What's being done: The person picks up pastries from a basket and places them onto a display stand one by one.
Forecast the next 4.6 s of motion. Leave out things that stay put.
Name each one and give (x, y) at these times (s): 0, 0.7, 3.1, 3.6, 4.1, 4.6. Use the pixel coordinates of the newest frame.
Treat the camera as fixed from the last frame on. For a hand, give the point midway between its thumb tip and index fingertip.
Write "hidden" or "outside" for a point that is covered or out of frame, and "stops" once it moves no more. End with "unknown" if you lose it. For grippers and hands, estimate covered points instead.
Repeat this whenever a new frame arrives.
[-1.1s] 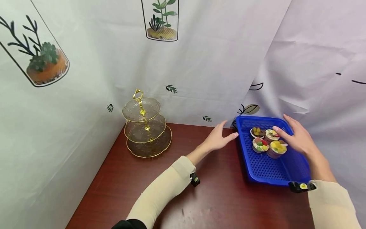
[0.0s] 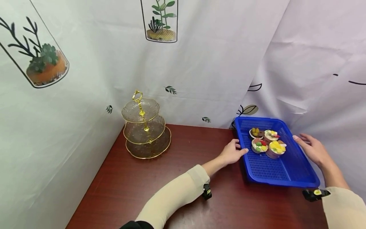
blue plastic basket: (272, 151) (273, 151) (273, 152) (268, 153) (251, 150) (232, 149)
left hand: (243, 146) (245, 150) (245, 151) (238, 153) (220, 152) (201, 150)
right hand: (301, 136) (304, 145) unknown

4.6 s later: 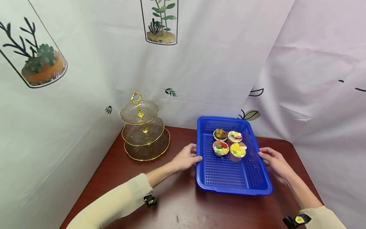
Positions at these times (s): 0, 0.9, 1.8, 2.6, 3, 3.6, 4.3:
blue plastic basket: (231, 155) (216, 154) (212, 155) stops
left hand: (199, 154) (185, 153) (181, 155) (182, 154) (181, 153) (184, 136) (203, 137)
right hand: (257, 153) (242, 154) (238, 155) (238, 155) (238, 154) (239, 146) (234, 135)

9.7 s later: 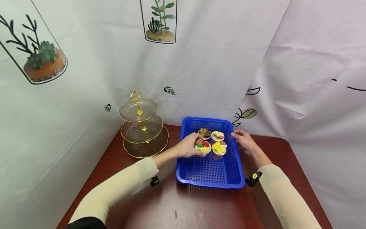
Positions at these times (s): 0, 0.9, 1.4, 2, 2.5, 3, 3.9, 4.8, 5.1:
cupcake with red, green and yellow fruit: (203, 148) (200, 147) (195, 141) (181, 128) (168, 116) (154, 107) (145, 107) stops
left hand: (202, 148) (199, 147) (194, 140) (179, 127) (165, 114) (150, 105) (141, 104) stops

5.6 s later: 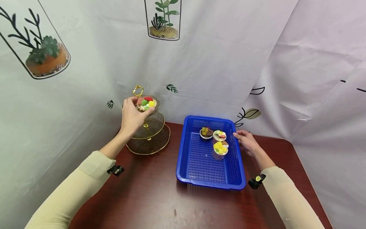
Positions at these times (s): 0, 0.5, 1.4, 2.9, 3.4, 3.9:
left hand: (141, 103) (141, 105) (136, 109) (167, 128) (180, 132) (189, 132)

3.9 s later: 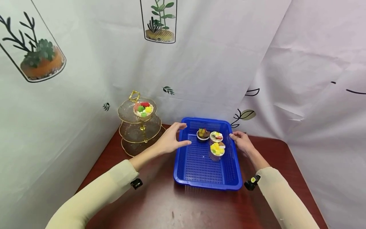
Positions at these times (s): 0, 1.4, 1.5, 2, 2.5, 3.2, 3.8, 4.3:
left hand: (186, 134) (198, 129) (199, 129) (201, 129) (203, 131) (203, 134) (202, 135) unknown

